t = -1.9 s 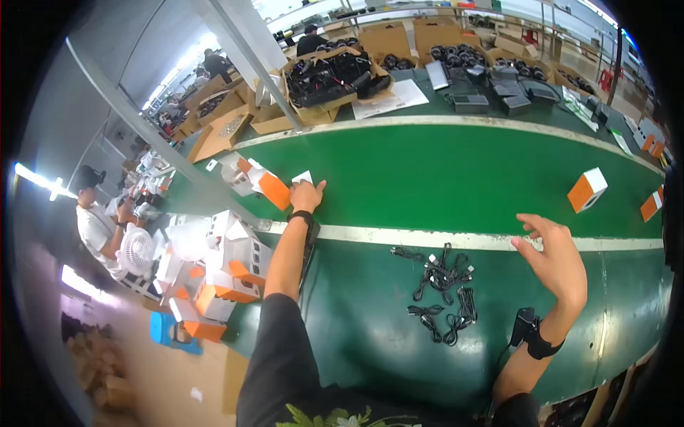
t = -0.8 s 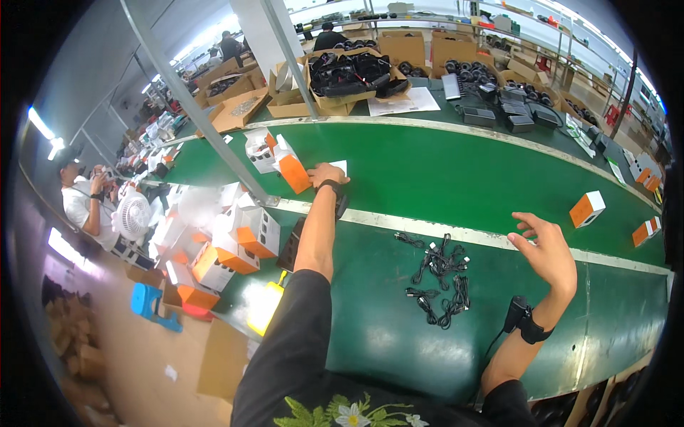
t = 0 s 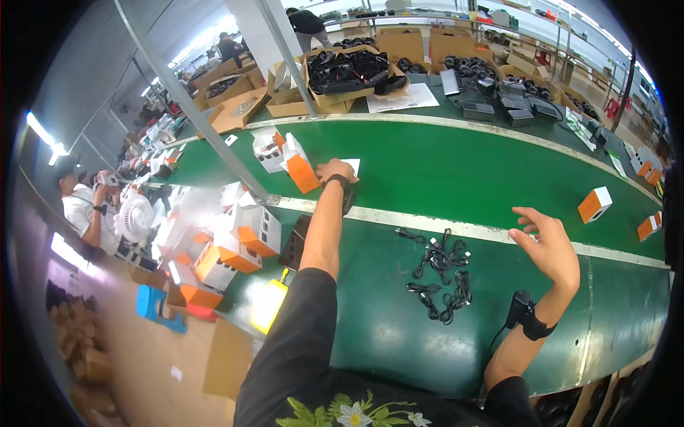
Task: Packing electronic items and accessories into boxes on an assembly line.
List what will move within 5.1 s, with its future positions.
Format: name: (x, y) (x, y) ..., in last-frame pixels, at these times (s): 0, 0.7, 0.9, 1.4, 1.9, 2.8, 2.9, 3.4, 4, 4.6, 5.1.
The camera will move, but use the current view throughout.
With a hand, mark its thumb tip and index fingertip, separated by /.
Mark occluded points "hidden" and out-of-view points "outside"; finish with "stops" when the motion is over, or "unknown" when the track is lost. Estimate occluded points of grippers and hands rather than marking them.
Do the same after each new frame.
white paper leaflet: (348, 168) (366, 170) (363, 165) (386, 159) (420, 176) hidden hidden hidden hidden hidden hidden
orange and white product box: (300, 169) (300, 169) (300, 169) (300, 169) (300, 169) (300, 169) (300, 169) (300, 169) (421, 183) (314, 294) (296, 295)
bundled black cable: hidden hidden hidden hidden hidden hidden (446, 242) (443, 248) (468, 209) (407, 248) (365, 272)
left hand: (359, 179)/(334, 167) (366, 178)/(355, 168) (363, 174)/(336, 160) (395, 173)/(375, 159) (413, 191)/(412, 164) (233, 370)/(229, 373) (239, 358)/(231, 360) (345, 210)/(328, 173) (407, 193)/(392, 166) (377, 292)/(358, 258) (365, 275)/(362, 252)
right hand: (515, 233)/(521, 211) (520, 234)/(525, 212) (510, 230)/(515, 209) (516, 233)/(523, 213) (519, 232)/(524, 211) (451, 248)/(453, 226) (448, 255)/(449, 234) (449, 245)/(446, 241) (476, 216)/(471, 199) (364, 283)/(358, 267) (385, 294)/(377, 280)

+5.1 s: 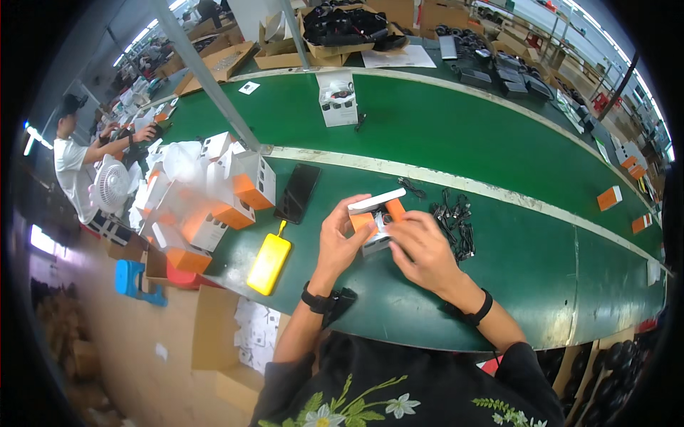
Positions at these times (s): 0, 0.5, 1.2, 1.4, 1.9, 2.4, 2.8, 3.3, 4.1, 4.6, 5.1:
orange and white product box: (377, 222) (391, 221) (393, 212) (398, 212) (395, 207) (388, 210) (405, 198) (500, 142) (562, 166) stops
orange and white product box: (339, 100) (339, 100) (339, 100) (339, 100) (339, 100) (339, 100) (339, 100) (384, 110) (359, 222) stops
bundled black cable: (360, 121) (360, 121) (360, 121) (360, 121) (360, 121) (360, 121) (360, 121) (397, 126) (429, 132) (428, 156) (357, 215)
left hand: (376, 224)/(371, 201) (383, 245)/(386, 225) (371, 240)/(386, 225) (374, 241)/(388, 226) (371, 236)/(388, 218) (367, 240)/(382, 217) (357, 147)/(361, 112) (381, 123)/(366, 95) (355, 223)/(337, 203) (354, 217)/(338, 193) (350, 219)/(337, 196)
right hand: (401, 242)/(396, 226) (412, 245)/(408, 230) (407, 240)/(401, 222) (410, 240)/(403, 222) (408, 231)/(400, 218) (392, 233)/(385, 217) (385, 226)/(368, 203) (462, 162)/(469, 136) (426, 145)/(428, 142) (442, 170)/(446, 161) (379, 220)/(374, 209)

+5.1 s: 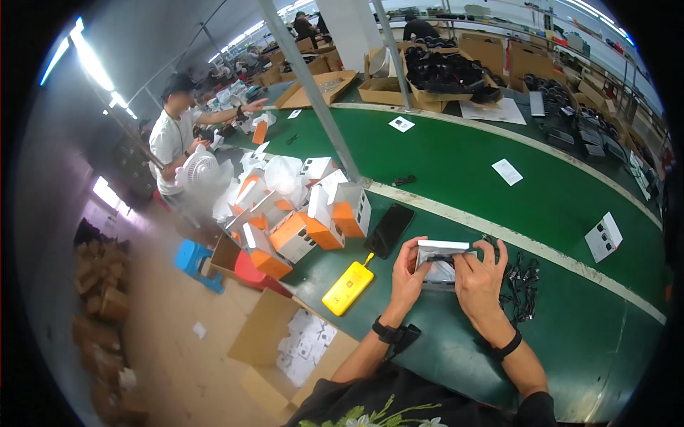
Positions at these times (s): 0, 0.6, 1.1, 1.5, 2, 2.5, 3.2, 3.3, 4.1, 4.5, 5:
orange and white product box: (442, 266) (436, 263) (435, 267) (436, 263) (587, 214) (612, 223) stops
white paper leaflet: (507, 172) (507, 172) (507, 172) (507, 172) (507, 172) (507, 172) (565, 215) (566, 215) (283, 339) hidden hidden
small white card with black print: (402, 124) (402, 124) (402, 124) (402, 124) (402, 124) (437, 134) (477, 192) (480, 196) (280, 347) hidden hidden
left hand: (433, 261)/(426, 238) (434, 259)/(433, 244) (430, 279)/(434, 264) (429, 284)/(439, 267) (504, 179)/(489, 163) (454, 153)/(440, 141) (483, 199)/(479, 179) (489, 203)/(485, 186) (283, 339)/(281, 338) (271, 335)/(276, 339) (421, 228)/(430, 210)
right hand: (460, 268)/(458, 256) (454, 290)/(462, 269) (457, 285)/(460, 270) (451, 285)/(457, 268) (587, 221)/(597, 214) (532, 221)/(542, 199) (535, 228)/(542, 221) (537, 228)/(544, 222) (575, 230)/(568, 227) (566, 255)/(564, 248) (555, 417)/(552, 413)

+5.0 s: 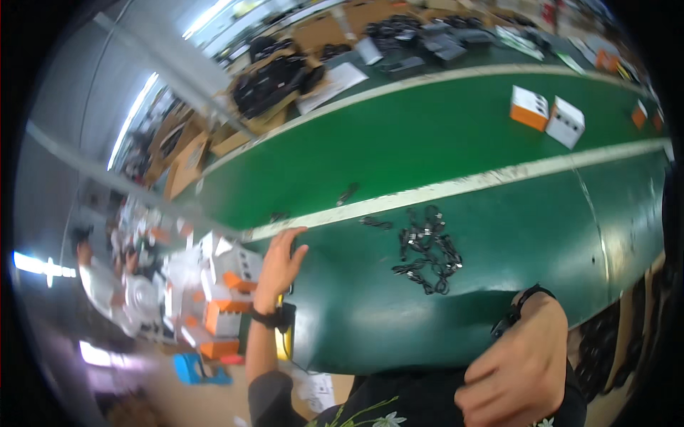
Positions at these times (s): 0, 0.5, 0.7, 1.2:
bundled black cable: (347, 193) (347, 193) (372, 175) (427, 215)
bundled black cable: (279, 217) (333, 176) (371, 175) hidden
left hand: (310, 246)/(309, 226) (333, 181)/(334, 172) (373, 182)/(366, 172) (410, 213)/(396, 186)
right hand: (512, 413)/(503, 412) (538, 388)/(565, 376) (504, 375)/(540, 394) (515, 381)/(545, 380)

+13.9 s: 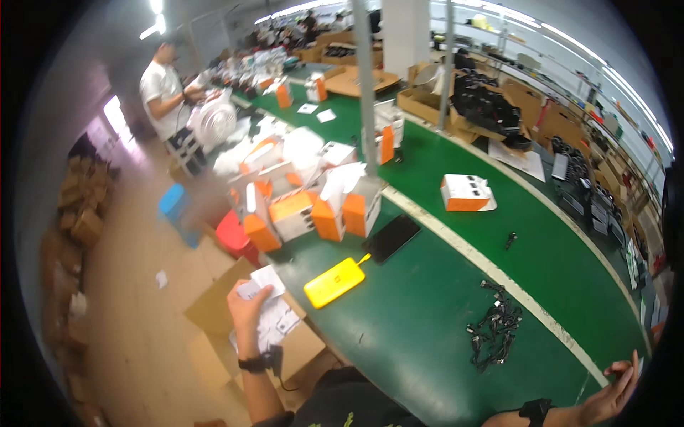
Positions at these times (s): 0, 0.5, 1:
left hand: (280, 290)/(267, 287) (260, 317)/(247, 323) (259, 275)/(253, 268)

